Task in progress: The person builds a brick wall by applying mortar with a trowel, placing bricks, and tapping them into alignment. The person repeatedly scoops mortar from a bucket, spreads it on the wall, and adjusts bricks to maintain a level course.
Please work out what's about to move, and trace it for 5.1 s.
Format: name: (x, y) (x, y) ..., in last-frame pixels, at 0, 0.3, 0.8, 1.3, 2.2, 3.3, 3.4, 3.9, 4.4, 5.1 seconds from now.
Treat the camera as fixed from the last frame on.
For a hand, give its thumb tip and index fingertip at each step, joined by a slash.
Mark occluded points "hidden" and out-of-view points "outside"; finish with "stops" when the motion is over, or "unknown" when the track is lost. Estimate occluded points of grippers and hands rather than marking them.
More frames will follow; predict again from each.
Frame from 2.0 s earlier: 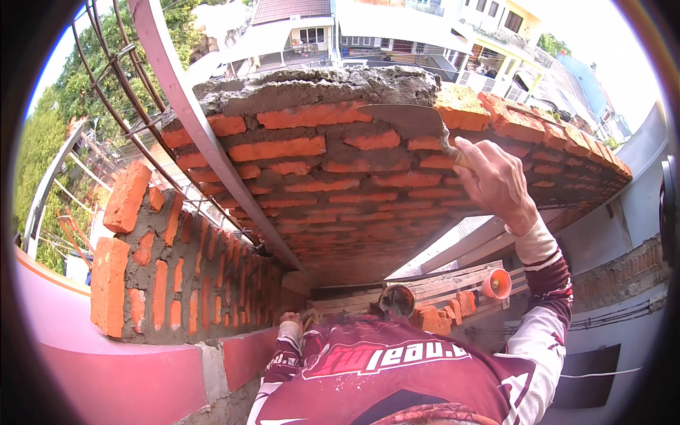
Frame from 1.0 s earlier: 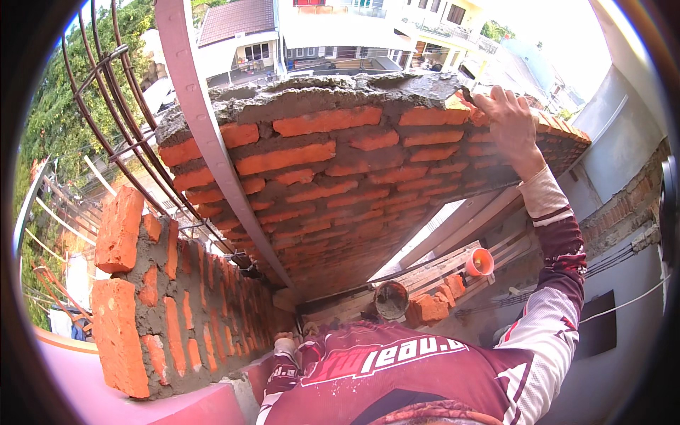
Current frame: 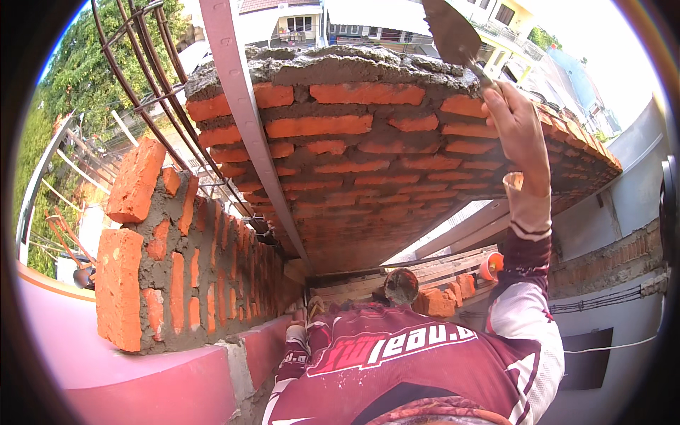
metal trowel with wooden handle: (467, 55) (487, 131) (328, 141) (408, 297) (391, 300) stops
full red brick: (437, 304) (437, 304) (437, 304) (437, 304) (447, 299) (376, 281) (364, 285) (356, 299) (404, 278) (367, 274)
red half brick: hidden hidden hidden hidden (445, 299) (445, 299) (445, 299) (440, 299) (468, 284) (444, 264)
left hand: (305, 324)/(302, 327) (301, 323)/(298, 326) (303, 311)/(300, 314) (294, 346)/(289, 345) (286, 331)/(282, 328) (362, 284)/(352, 273) (353, 287)/(343, 277) (349, 300)/(340, 294) (383, 284)/(377, 276) (349, 270)/(341, 266)
right hand: (487, 90)/(482, 92) (495, 158)/(480, 151) (342, 188)/(341, 173) (409, 302)/(410, 307) (428, 302)/(444, 320) (432, 287)/(439, 289) (438, 293)/(445, 293) (437, 300)/(443, 299) (483, 292)/(478, 289) (455, 257)/(439, 250)

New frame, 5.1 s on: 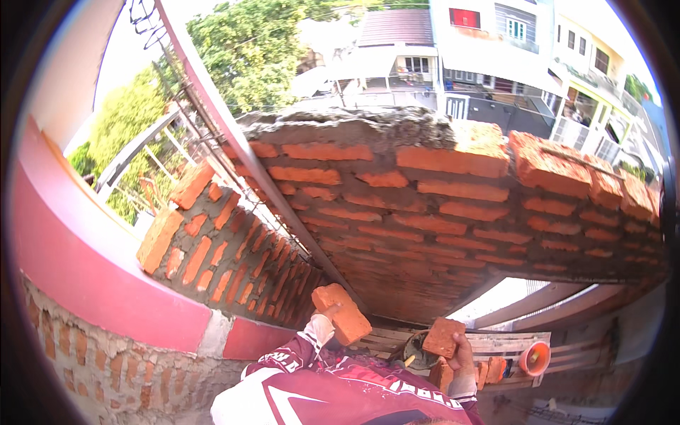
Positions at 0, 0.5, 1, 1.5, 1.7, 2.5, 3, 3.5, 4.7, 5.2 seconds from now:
full red brick: (341, 313) (309, 313) (298, 304) (299, 308) (296, 310) (298, 308) (302, 310) (295, 295) (299, 109) (300, 110)
red half brick: (444, 338) (340, 281) (300, 149) (231, 113) (224, 119) (226, 124) (223, 125) stops
left hand: (343, 307)/(343, 303) (304, 304)/(311, 302) (291, 299)/(301, 297) (292, 302)/(301, 300) (289, 305)/(300, 302) (292, 302)/(304, 300) (296, 303)/(307, 303) (292, 290)/(297, 285) (301, 303)/(306, 303) (302, 328)/(304, 328)
right hand: (457, 334)/(450, 322) (367, 262)/(334, 269) (346, 142)/(333, 126) (254, 107)/(260, 92) (246, 112)/(250, 96) (251, 103)/(254, 98) (250, 104)/(252, 100) (263, 112)/(274, 100) (305, 121)/(294, 93) (310, 121)/(294, 98)

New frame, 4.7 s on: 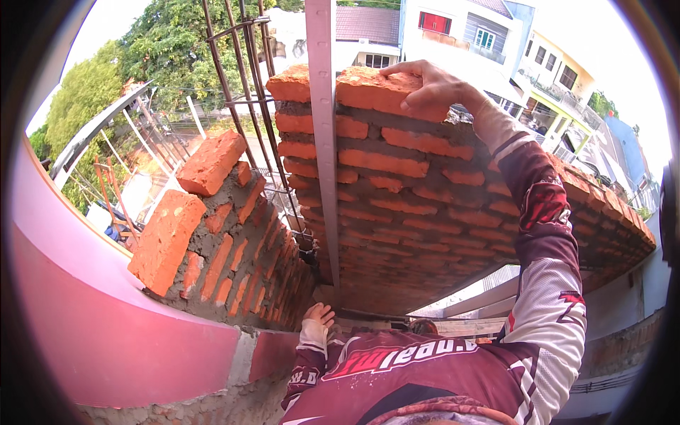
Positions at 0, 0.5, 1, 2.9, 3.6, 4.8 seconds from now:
left hand: (319, 304)/(320, 302) (309, 330)/(311, 330) (315, 349)/(309, 346) (322, 361)/(308, 338) (328, 361)/(317, 342) (326, 361)/(315, 343)
right hand: (407, 107)/(382, 74) (412, 109)/(380, 79) (413, 109)/(381, 79) (399, 347)/(402, 353) (405, 349)/(405, 350) (407, 350)/(406, 353)

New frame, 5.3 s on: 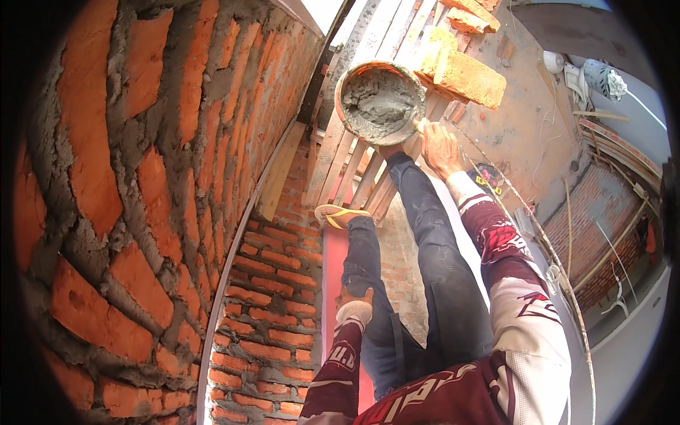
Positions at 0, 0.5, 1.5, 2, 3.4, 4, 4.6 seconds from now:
metal trowel with wooden handle: (404, 118) (380, 126) hidden hidden hidden hidden (229, 391)
left hand: (371, 291)/(343, 288) (370, 289)/(341, 286) (320, 283)/(321, 275) (347, 284)/(344, 279) (340, 296)/(337, 291) (314, 295)/(310, 290) (266, 391)/(291, 355)
right hand: (420, 135)/(424, 124) (394, 138)/(398, 140) unknown

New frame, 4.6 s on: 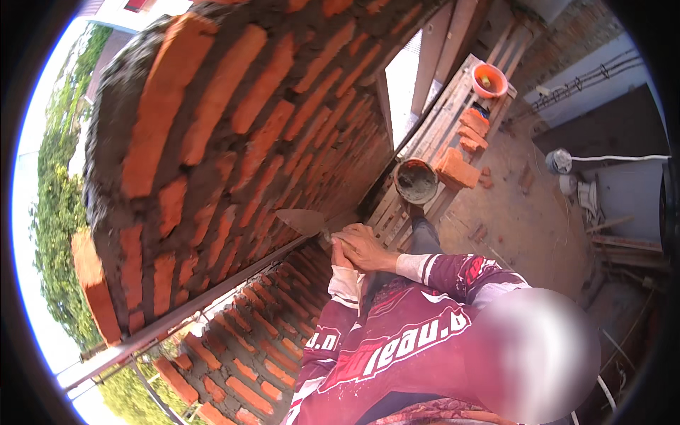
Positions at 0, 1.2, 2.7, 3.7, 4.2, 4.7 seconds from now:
metal trowel with wooden handle: (317, 226) (341, 282) (364, 291) (347, 279) (327, 272) (255, 246)
full red brick: (460, 170) (451, 158) (77, 198) (82, 205) stops
left hand: (329, 242)/(351, 232) (353, 298)/(350, 305) (377, 290)/(383, 295) (368, 288)/(370, 294) (344, 284)/(344, 287) (309, 255)/(279, 238)
right hand: (342, 252)/(335, 238) (450, 175)/(444, 148) (99, 171)/(83, 177) (63, 161)/(59, 133) (116, 252)/(88, 216) (298, 258)/(268, 235)

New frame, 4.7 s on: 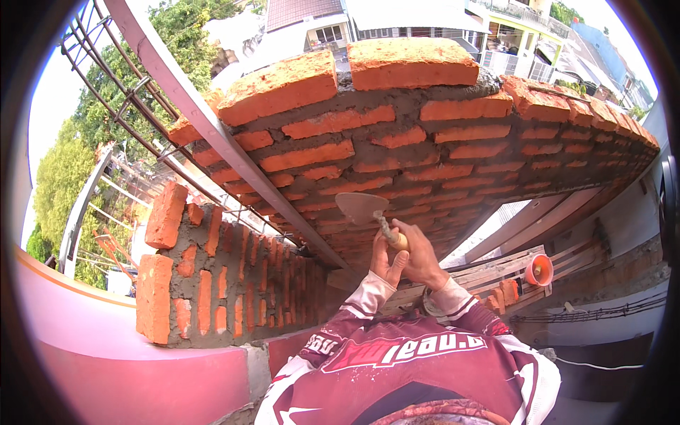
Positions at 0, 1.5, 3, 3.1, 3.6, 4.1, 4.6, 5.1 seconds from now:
metal trowel with wooden handle: (375, 215) (549, 150) (312, 284) (312, 284) (332, 269) (360, 253) (377, 228) (354, 245)
left hand: (402, 254)/(386, 228) (357, 308)/(352, 310) (325, 286)/(336, 287) (327, 288)/(336, 289) (340, 299)/(338, 297) (358, 293)/(349, 277) (267, 408)/(289, 389) (222, 362)/(234, 357)
right hand: (396, 248)/(399, 216) (547, 182)/(536, 175) (397, 312)/(402, 300) (409, 317)/(414, 307) (429, 324)/(436, 319) (355, 275)/(349, 272) (371, 256)/(375, 247) (356, 276)/(360, 270)

